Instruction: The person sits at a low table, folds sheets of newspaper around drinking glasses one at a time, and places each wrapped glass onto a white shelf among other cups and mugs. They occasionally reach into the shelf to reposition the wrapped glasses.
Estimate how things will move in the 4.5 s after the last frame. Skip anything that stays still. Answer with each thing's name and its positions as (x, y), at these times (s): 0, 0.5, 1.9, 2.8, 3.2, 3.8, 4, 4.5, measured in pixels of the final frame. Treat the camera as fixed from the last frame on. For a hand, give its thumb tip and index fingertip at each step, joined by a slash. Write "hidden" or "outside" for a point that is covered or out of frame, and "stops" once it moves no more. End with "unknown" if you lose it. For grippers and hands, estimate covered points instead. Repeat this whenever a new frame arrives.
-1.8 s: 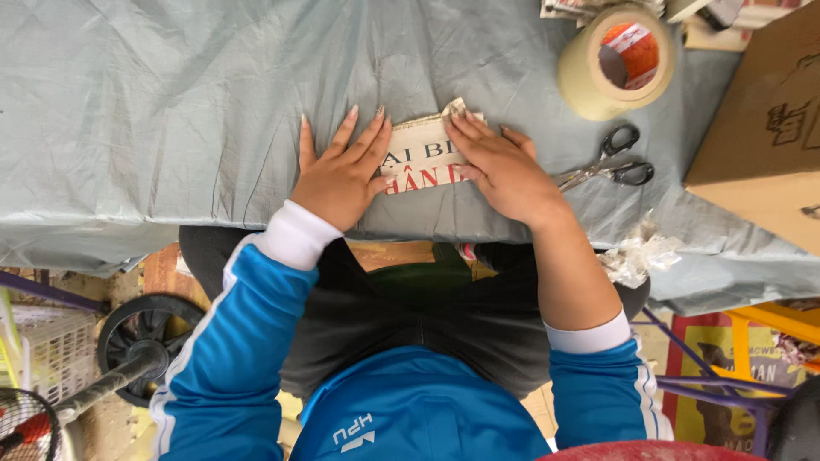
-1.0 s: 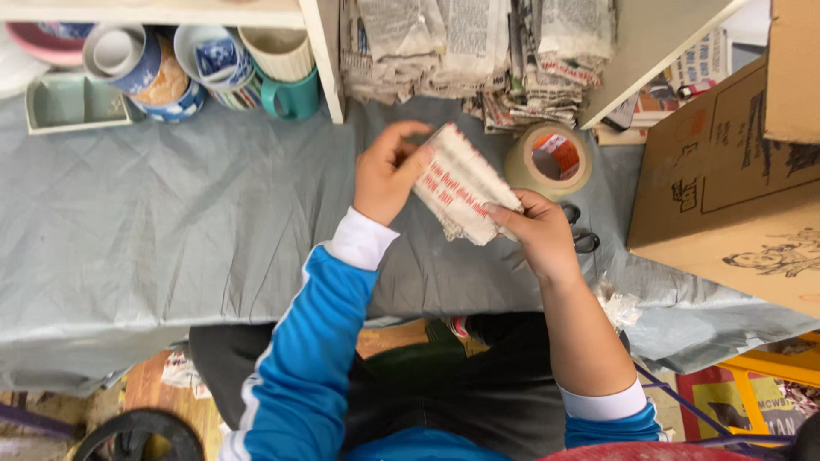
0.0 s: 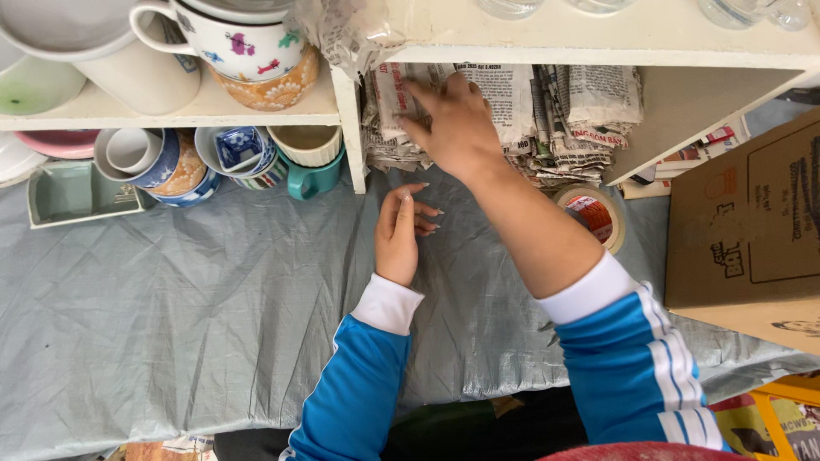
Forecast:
left hand: (402, 193)/(422, 188) (408, 195)/(428, 191) (414, 200)/(434, 200) (396, 194)/(408, 215) (397, 192)/(416, 201) (395, 192)/(416, 201) (399, 198)/(420, 207) (403, 194)/(423, 205)
right hand: (408, 124)/(417, 82) (557, 116)/(609, 66) (390, 106)/(394, 100) (377, 126)/(372, 97) (394, 95)/(396, 85) (557, 94)/(573, 59) (553, 117)/(559, 74) (533, 55)/(540, 45)

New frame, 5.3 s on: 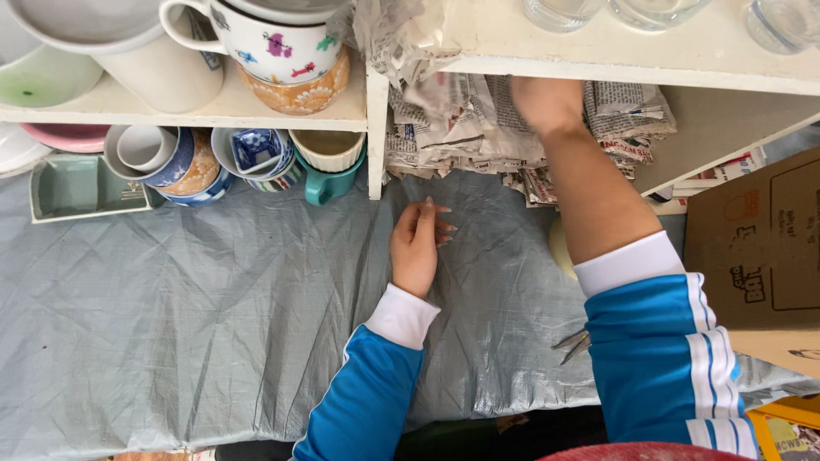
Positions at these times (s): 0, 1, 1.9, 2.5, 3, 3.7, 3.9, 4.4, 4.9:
right hand: (509, 52)/(511, 41) (451, 92)/(480, 63) (590, 97)/(638, 71) (485, 101)/(521, 64) (493, 91)/(503, 76) (399, 106)/(411, 87) (408, 92)/(418, 98) (402, 109)/(418, 95) (388, 107)/(400, 81)

